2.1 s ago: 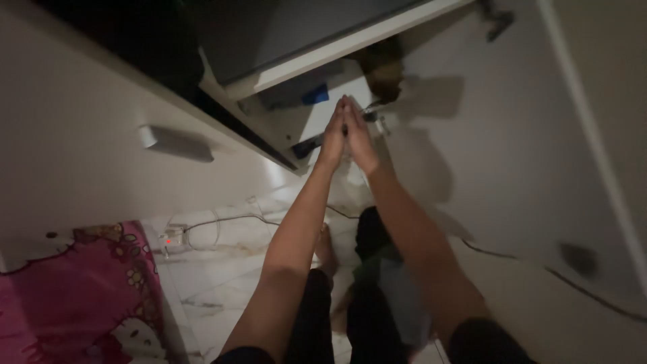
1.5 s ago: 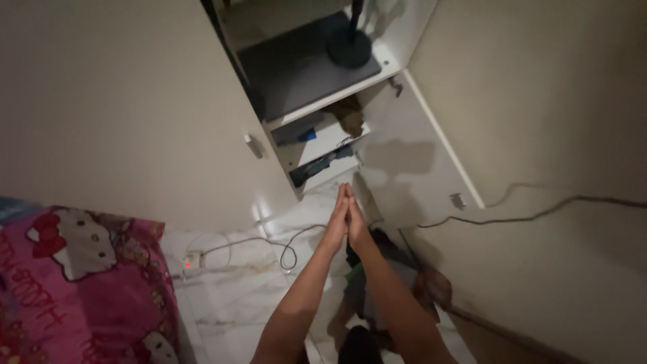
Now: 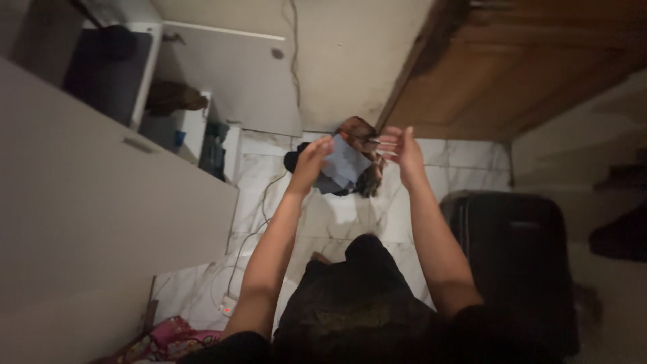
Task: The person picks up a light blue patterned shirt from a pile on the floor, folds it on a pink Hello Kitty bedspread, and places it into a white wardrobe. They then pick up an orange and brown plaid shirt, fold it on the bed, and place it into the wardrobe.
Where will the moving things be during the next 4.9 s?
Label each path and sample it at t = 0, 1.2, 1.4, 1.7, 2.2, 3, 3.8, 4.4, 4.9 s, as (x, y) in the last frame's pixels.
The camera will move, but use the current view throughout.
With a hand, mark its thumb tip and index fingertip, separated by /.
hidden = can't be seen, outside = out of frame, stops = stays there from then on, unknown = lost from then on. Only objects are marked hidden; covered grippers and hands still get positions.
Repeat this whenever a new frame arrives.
light blue patterned shirt: (345, 162) (345, 162) (345, 162) (345, 162) (345, 162) (333, 157) (344, 135) (384, 129) (430, 109)
left hand: (325, 145)/(330, 138) (409, 170)/(407, 167) (395, 156)/(395, 155) (384, 147)/(386, 148) (371, 153)/(370, 152) (356, 161)/(355, 160) (375, 160)/(374, 165) (370, 108)/(370, 110) (429, 73)/(444, 64)
right hand: (409, 127)/(387, 129) (417, 166)/(410, 161) (401, 153)/(395, 151) (386, 147)/(382, 145) (366, 151)/(364, 152) (350, 166)/(352, 165) (359, 135)/(359, 139) (394, 112)/(398, 120) (457, 88)/(467, 52)

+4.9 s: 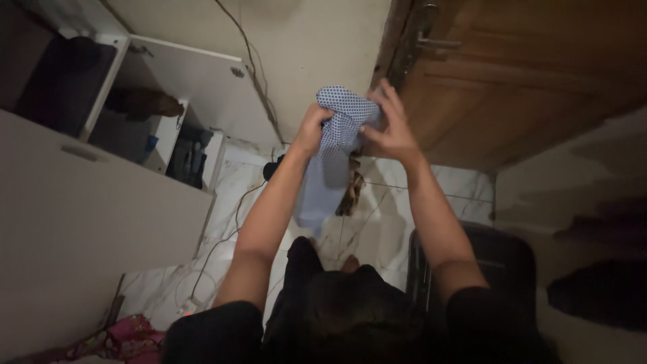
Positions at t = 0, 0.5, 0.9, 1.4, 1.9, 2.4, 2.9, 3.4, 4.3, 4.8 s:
light blue patterned shirt: (335, 147) (363, 147) (383, 161) (423, 168) (455, 302) outside outside outside outside outside
left hand: (330, 112)/(348, 104) (337, 84)/(340, 69) (390, 132)/(399, 104) (454, 136)/(462, 130) (524, 268)/(531, 266) outside outside outside outside outside
right hand: (363, 128)/(370, 94) (429, 113)/(431, 102) (463, 118)/(460, 109) (513, 195)/(513, 200) (544, 352)/(539, 350) outside outside outside outside outside

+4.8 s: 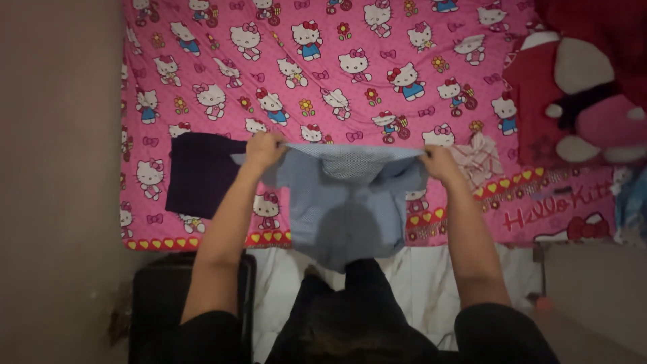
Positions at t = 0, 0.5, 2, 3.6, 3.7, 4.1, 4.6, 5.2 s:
light blue patterned shirt: (347, 200) (349, 156) (344, 132) (339, 137) (335, 137) (320, 133) (319, 127) (318, 122)
left hand: (290, 150)/(288, 141) (288, 90)/(283, 92) (279, 93)/(269, 90) unknown
right hand: (419, 154)/(420, 152) (401, 88)/(408, 91) (422, 94)/(418, 93) (359, 185)/(361, 164) (342, 194)/(341, 172) (300, 163)/(303, 152) (279, 95)/(287, 92) (281, 104)/(283, 94)

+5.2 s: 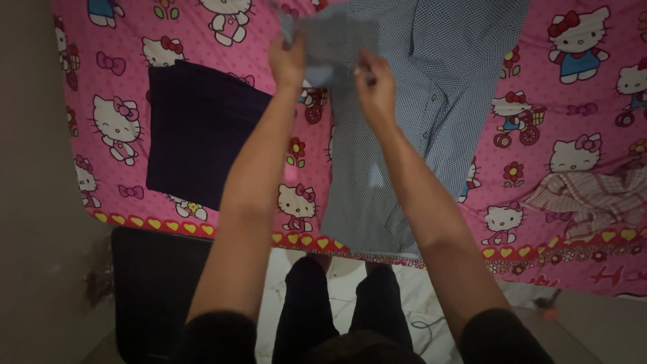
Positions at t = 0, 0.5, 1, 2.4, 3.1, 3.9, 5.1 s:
light blue patterned shirt: (409, 111) (420, 115) (431, 111) (422, 161) (440, 169) (441, 106) (429, 148)
left hand: (298, 26)/(286, 30) (426, 33)/(423, 18) (404, 78)/(404, 75) (384, 220)/(375, 206) (373, 216)/(390, 200) (389, 147)/(377, 141) (361, 219)/(372, 208)
right hand: (356, 68)/(365, 47) (412, 43)/(419, 40) (503, 31)/(495, 30) (428, 241)/(427, 237) (467, 231)/(457, 214) (468, 160)/(474, 164) (445, 228)/(441, 215)

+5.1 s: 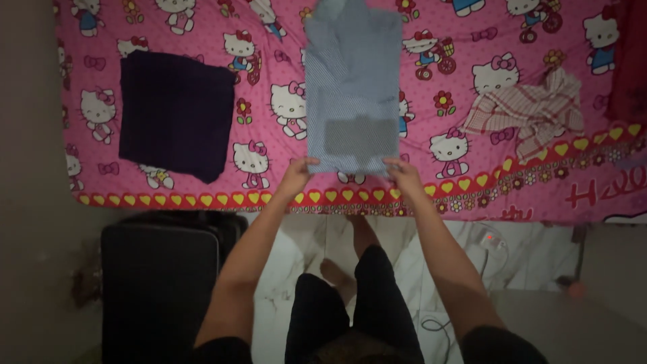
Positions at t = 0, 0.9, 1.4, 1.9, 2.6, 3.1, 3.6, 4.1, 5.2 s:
light blue patterned shirt: (352, 93) (355, 69) (347, 69) (347, 74) (345, 64) stops
left hand: (309, 173)/(317, 161) (311, 31)/(306, 31) (309, 18)/(304, 27) (309, 58)/(301, 63) (341, 49)/(340, 23) (335, 48)/(328, 24) (339, 84)/(321, 67) (316, 110)/(302, 95) (316, 63)/(315, 69)
right hand: (390, 171)/(385, 160) (402, 41)/(415, 44) (388, 23)/(394, 27) (374, 75)/(385, 77) (343, 55)/(345, 25) (336, 45)/(356, 15) (344, 66)/(366, 45) (374, 98)/(386, 78) (374, 61)/(376, 60)

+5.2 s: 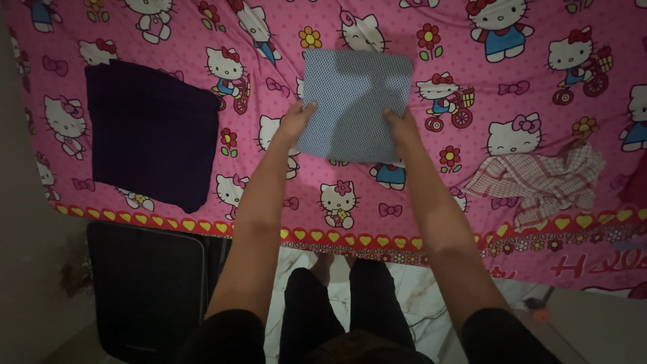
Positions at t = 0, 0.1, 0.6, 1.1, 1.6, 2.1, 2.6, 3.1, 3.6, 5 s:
light blue patterned shirt: (354, 106) (352, 107) (352, 110) (350, 123) (317, 174) (247, 291) outside outside outside outside
left hand: (316, 102)/(315, 100) (313, 102)/(317, 102) (318, 110)/(315, 110) (312, 125)/(310, 117) (275, 184)/(274, 168) (202, 300)/(208, 274) outside outside outside outside
right hand: (385, 110)/(389, 102) (382, 111)/(386, 101) (379, 113)/(380, 103) (376, 128)/(375, 112) (354, 170)/(352, 151) (275, 290)/(271, 260) outside/(192, 349) outside outside outside

